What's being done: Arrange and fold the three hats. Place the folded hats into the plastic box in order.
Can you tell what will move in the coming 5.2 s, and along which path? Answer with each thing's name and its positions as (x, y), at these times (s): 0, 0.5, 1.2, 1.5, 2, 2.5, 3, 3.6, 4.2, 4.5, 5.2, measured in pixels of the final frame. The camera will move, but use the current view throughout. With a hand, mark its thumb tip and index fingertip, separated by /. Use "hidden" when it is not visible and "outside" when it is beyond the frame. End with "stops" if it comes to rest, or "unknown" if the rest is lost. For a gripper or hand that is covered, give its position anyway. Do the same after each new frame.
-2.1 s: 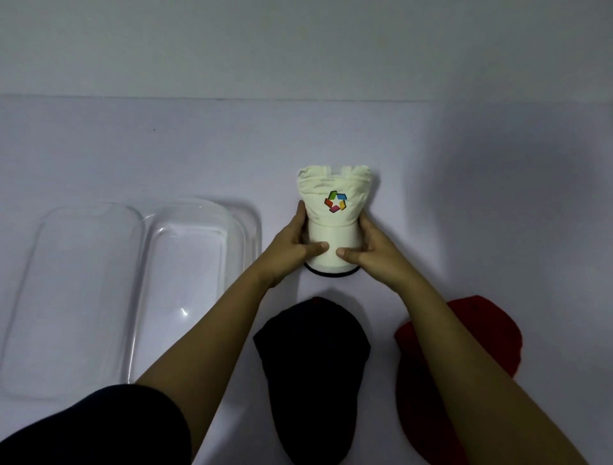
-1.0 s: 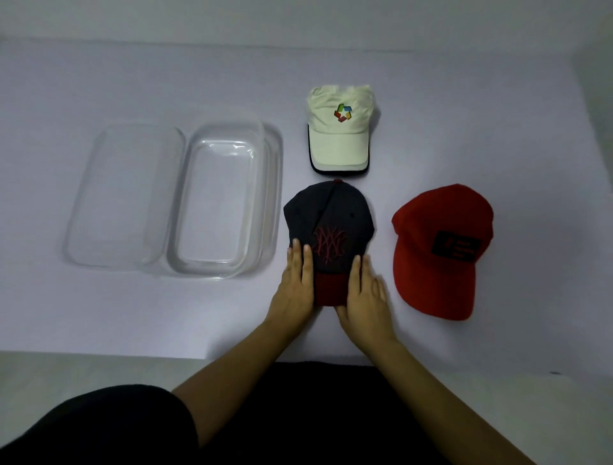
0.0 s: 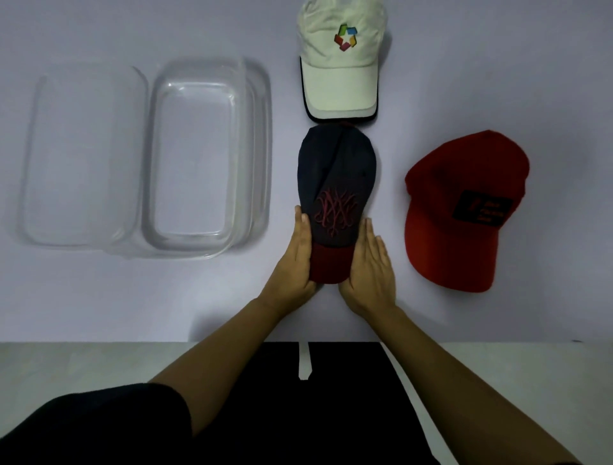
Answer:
navy cap with maroon brim: (335, 204) (332, 200) (330, 195) (318, 157) (172, 164) (185, 183) (179, 185) (185, 192) stops
red cap with black patch: (464, 209) (464, 209) (464, 209) (464, 209) (464, 209) (464, 209) (464, 209) (464, 209) (461, 220) (461, 194) (271, 132)
left hand: (329, 262)/(298, 211) (293, 184)/(274, 154) (321, 123)/(310, 158) (300, 58)/(305, 98) (124, 68)/(151, 99) (147, 111)/(162, 152) (119, 81)/(146, 105) (355, 48)/(364, 67) (489, 171)/(464, 164) (494, 146)/(485, 127) (261, 59)/(273, 52)
right hand: (342, 263)/(363, 223) (377, 191)/(396, 154) (356, 130)/(346, 137) (367, 62)/(343, 68) (184, 67)/(196, 90) (188, 115)/(213, 119) (205, 130)/(195, 81) (445, 86)/(455, 52) (508, 180)/(495, 167) (502, 149)/(495, 127) (289, 50)/(290, 13)

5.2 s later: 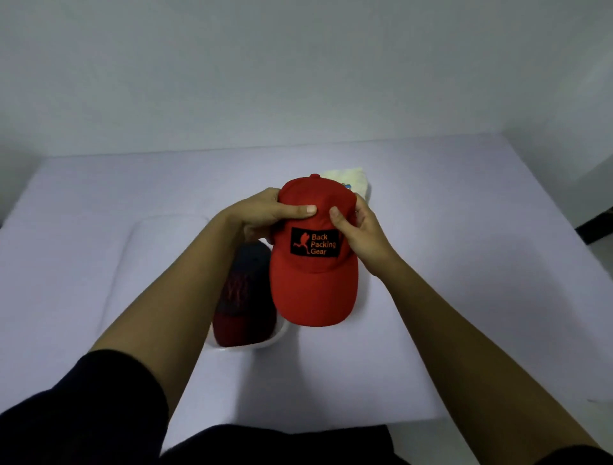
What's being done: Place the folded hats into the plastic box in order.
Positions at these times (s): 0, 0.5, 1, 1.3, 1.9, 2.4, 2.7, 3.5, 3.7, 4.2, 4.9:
white cap with colorful star logo: (351, 182) (351, 182) (351, 182) (351, 182) (351, 182) (351, 182) (351, 182) (351, 182) (351, 182) (351, 182) (340, 191)
navy cap with maroon brim: (244, 293) (244, 293) (235, 294) (218, 293) (224, 291) (226, 294) (229, 296) (232, 299) (239, 302) stops
red cap with black patch: (314, 249) (201, 236) (169, 164) (197, 172) (222, 224) (231, 227) (230, 228) (226, 229) (249, 231) stops
left hand: (313, 214)/(313, 209) (203, 208)/(210, 199) (175, 153)/(179, 138) (201, 167)/(203, 155) (225, 224)/(229, 235) (219, 219)/(220, 226) (213, 225)/(216, 228) (204, 234)/(213, 244) (199, 220)/(200, 210) (319, 183)/(303, 172) (328, 157)/(324, 160)
right hand: (325, 208)/(323, 192) (225, 194)/(228, 188) (226, 269)/(248, 241) (211, 284)/(220, 234) (217, 275)/(259, 220) (216, 267)/(265, 220) (217, 267)/(267, 224) (218, 265)/(260, 230) (236, 236)/(265, 215) (344, 201)/(374, 193) (350, 183)/(347, 183)

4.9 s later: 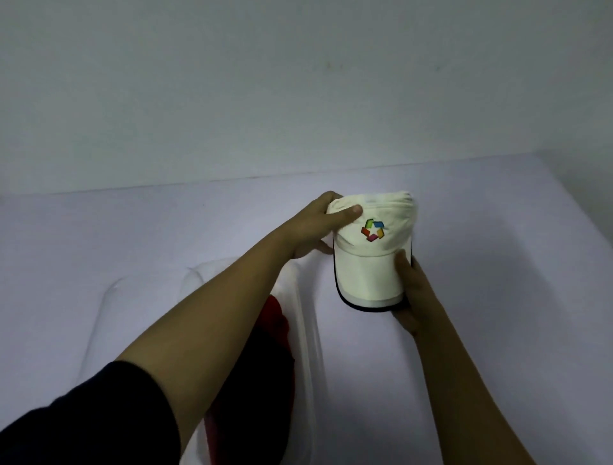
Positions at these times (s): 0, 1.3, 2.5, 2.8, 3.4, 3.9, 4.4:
white cap with colorful star logo: (373, 249) (219, 245) (239, 287) (239, 288) (245, 290) (232, 288) (229, 288)
navy cap with maroon brim: (254, 398) (231, 406) stops
red cap with black patch: (275, 318) (208, 323) (210, 328) stops
left hand: (358, 211)/(351, 210) (206, 252)/(199, 234) (229, 282)/(237, 281) (215, 284)/(215, 290) (210, 283)/(211, 286) (215, 320)/(212, 316) (209, 328)/(214, 304)
right hand: (391, 249)/(380, 236) (212, 402)/(235, 295) (256, 278)/(272, 268) (255, 270)/(275, 273) (271, 270)/(277, 264) (250, 323)/(265, 310) (239, 329)/(242, 298)

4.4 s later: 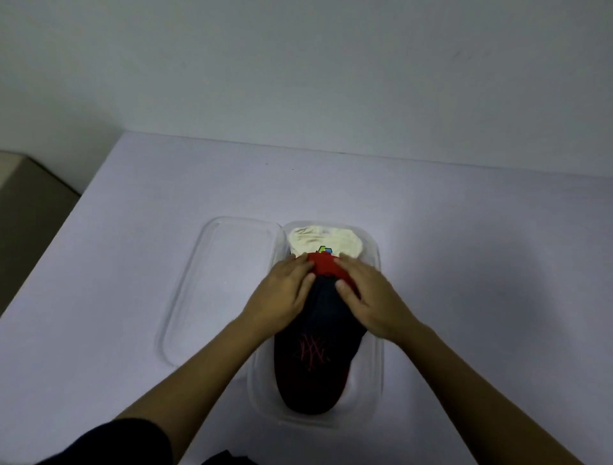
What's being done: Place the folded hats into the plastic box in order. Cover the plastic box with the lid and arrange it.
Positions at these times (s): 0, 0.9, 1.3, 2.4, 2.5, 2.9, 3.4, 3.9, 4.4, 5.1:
clear plastic lid: (220, 292) (210, 304) (189, 264) (319, 348) (319, 346) (321, 333) (321, 337) (324, 339) (327, 333) (315, 353)
left hand: (310, 272)/(310, 255) (191, 270)/(159, 269) (185, 225)/(149, 189) (277, 293)/(267, 268) (278, 293)/(267, 269) (281, 296)/(270, 269) (281, 295)/(271, 270) (301, 236)/(288, 212) (300, 232)/(293, 211) (261, 312)/(269, 342)
right hand: (338, 279)/(335, 256) (323, 298)/(338, 263) (327, 255)/(338, 232) (361, 309)/(383, 284) (360, 309)/(381, 283) (360, 309)/(380, 283) (349, 310)/(381, 283) (339, 312)/(381, 282) stops

